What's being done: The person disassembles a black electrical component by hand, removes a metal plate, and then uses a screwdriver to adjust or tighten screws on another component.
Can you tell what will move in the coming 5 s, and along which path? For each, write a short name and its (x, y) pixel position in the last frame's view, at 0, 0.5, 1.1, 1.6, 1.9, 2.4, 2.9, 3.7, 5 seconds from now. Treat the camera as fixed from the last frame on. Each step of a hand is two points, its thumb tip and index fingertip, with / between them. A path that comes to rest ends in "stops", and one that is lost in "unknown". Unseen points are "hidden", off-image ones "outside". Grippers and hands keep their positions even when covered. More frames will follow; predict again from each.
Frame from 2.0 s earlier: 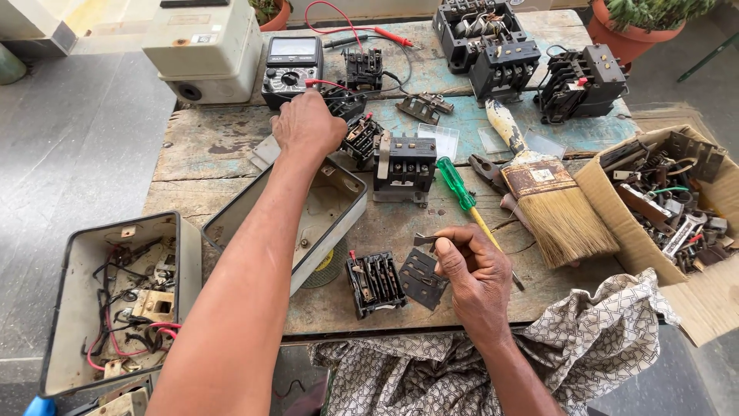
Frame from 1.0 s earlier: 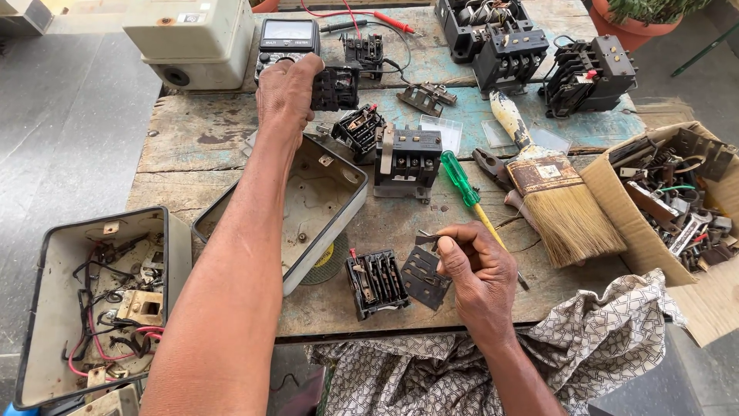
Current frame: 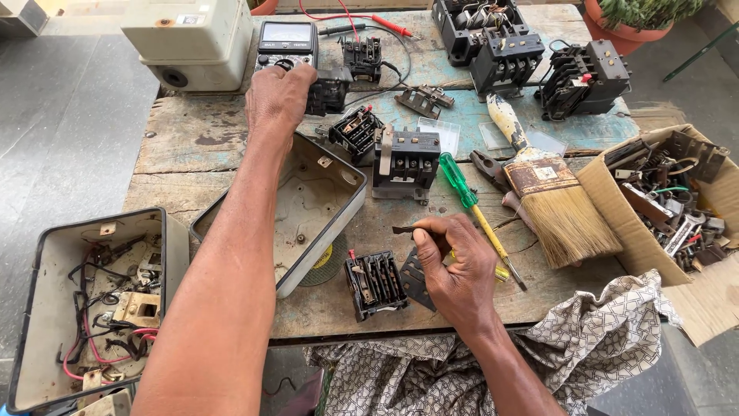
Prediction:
black relay block with terminals: (326, 92) (327, 107) (323, 114) stops
small flat metal strip: (405, 229) (407, 230) (410, 229) (425, 236) (435, 242) (396, 269) (391, 280) (387, 292) (391, 292)
left hand: (307, 73)/(298, 94) (312, 121)/(298, 105) (417, 156)/(409, 165) (438, 240)/(440, 228) (428, 242)/(434, 230) (379, 276)/(391, 264) (360, 305)/(358, 252) (382, 329)/(365, 251) (360, 267)/(357, 255)
right hand: (415, 236)/(417, 229) (416, 237)/(418, 231) (421, 235)/(423, 229) (455, 234)/(453, 225) (445, 243)/(441, 232) (411, 273)/(407, 260) (410, 281)/(402, 273) (404, 291)/(400, 280) (406, 293)/(403, 284)

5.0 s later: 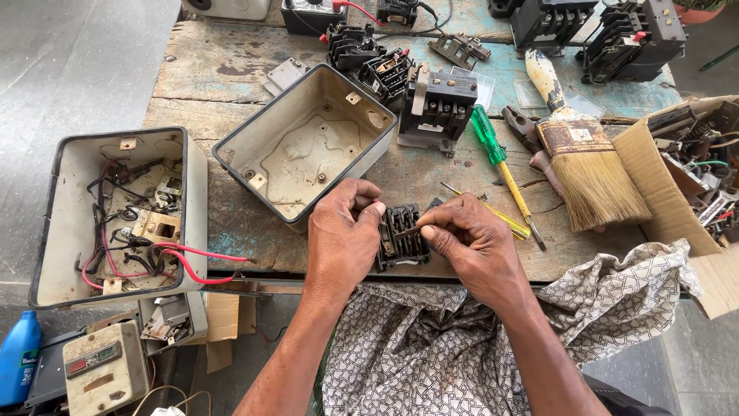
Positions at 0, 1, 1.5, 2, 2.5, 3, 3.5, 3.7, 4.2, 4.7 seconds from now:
small flat metal strip: (408, 232) (408, 250) (407, 252) (406, 253) (407, 253) hidden hidden hidden hidden hidden
left hand: (379, 204)/(377, 193) (384, 201)/(384, 190) (385, 201)/(383, 189) (387, 201)/(385, 188) (388, 202)/(386, 187) (389, 202)/(387, 187) (390, 202)/(388, 185) (391, 203)/(390, 191) (380, 209)/(391, 204) (385, 211)/(387, 201)
right hand: (423, 234)/(421, 225) (426, 254)/(422, 241) (427, 259)/(424, 244) (425, 261)/(422, 247) (423, 259)/(427, 242) (424, 253)/(430, 235) (424, 252)/(435, 208) (423, 254)/(435, 211) stops

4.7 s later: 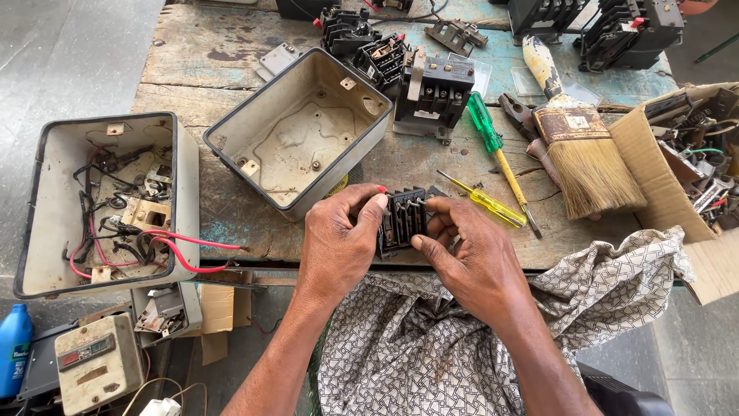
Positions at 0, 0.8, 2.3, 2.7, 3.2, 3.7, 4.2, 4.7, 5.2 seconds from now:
black relay with red button and exposed slots: (403, 221) (401, 218) (383, 199) (386, 202) stops
left hand: (381, 199)/(383, 190) (381, 200)/(381, 189) (353, 181)/(356, 168) (358, 186)/(360, 177) (366, 188)/(365, 180) stops
right hand: (415, 245)/(430, 205) (418, 247)/(429, 209) (520, 194)/(515, 174) (452, 227)/(450, 213) (440, 226)/(440, 220) (397, 229)/(393, 214) (389, 227)/(383, 212) stops

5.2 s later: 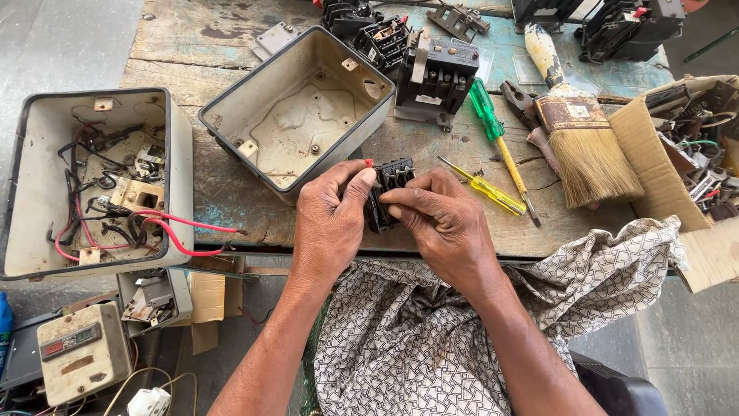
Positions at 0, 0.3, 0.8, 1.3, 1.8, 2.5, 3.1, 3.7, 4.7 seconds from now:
black slotted cover plate: (439, 201) (439, 201) (439, 201) (439, 201) (442, 199) (459, 191) (456, 184) (409, 192) (408, 193)
left hand: (372, 170)/(370, 160) (373, 169)/(371, 162) (372, 170)/(370, 162) (371, 171)/(370, 161) (371, 173)/(372, 164) (371, 174)/(372, 164) (361, 174)/(378, 169) (357, 180)/(375, 167) (372, 183)/(373, 168)
right hand: (391, 214)/(384, 198) (392, 223)/(389, 200) (393, 221)/(388, 205) (456, 204)/(448, 195) (432, 228)/(460, 188) (475, 190)/(469, 169) (472, 180)/(467, 166) (428, 202)/(430, 167) (429, 202)/(432, 159)

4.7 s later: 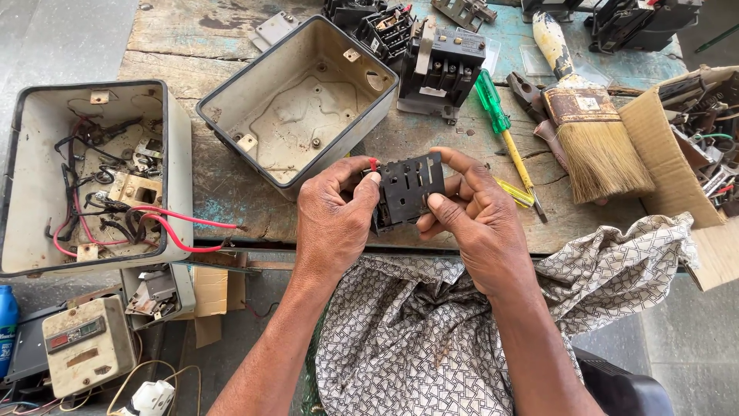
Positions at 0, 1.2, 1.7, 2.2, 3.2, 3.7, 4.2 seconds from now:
left hand: (375, 178)/(376, 162) (378, 176)/(378, 160) (377, 177)/(378, 160) (377, 178)/(378, 159) (378, 176)/(381, 158) (374, 171)/(384, 159) (369, 164)/(384, 163)
right hand: (433, 198)/(436, 154) (429, 197)/(424, 165) (429, 196)/(429, 156) (420, 196)/(422, 159) (416, 191)/(420, 153) (422, 186)/(422, 156) (422, 188)/(420, 158)

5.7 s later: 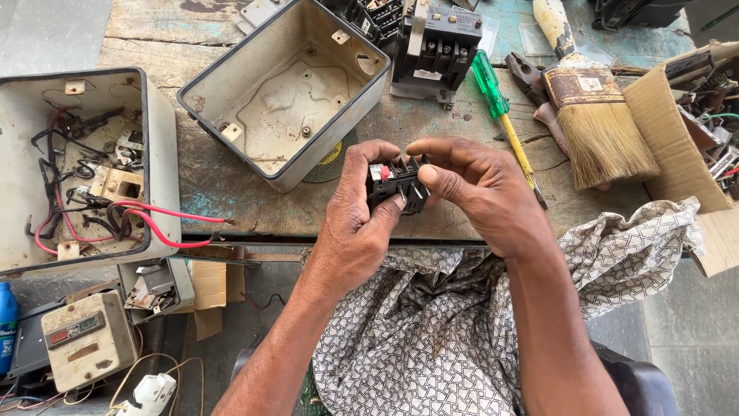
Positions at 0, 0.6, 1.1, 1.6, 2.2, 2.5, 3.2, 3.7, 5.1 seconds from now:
black relay with red button and exposed slots: (397, 185) (397, 185) (397, 186) (392, 189) (410, 191) (415, 193) (415, 191) (408, 191) (394, 181)
left hand: (408, 197)/(393, 153) (421, 198)/(403, 158) (416, 197)/(405, 163) (414, 192)/(404, 167) (401, 204)/(405, 163) (400, 210)/(410, 162) (400, 210)/(410, 162) (400, 205)/(407, 163) (397, 196)/(389, 154)
right hand: (422, 177)/(410, 153) (421, 188)/(412, 159) (401, 189)/(390, 160) (389, 180)/(378, 159) (425, 203)/(416, 178) (421, 208)/(420, 180) (417, 200)/(414, 177) (401, 196)/(412, 188) (388, 200)/(384, 163)

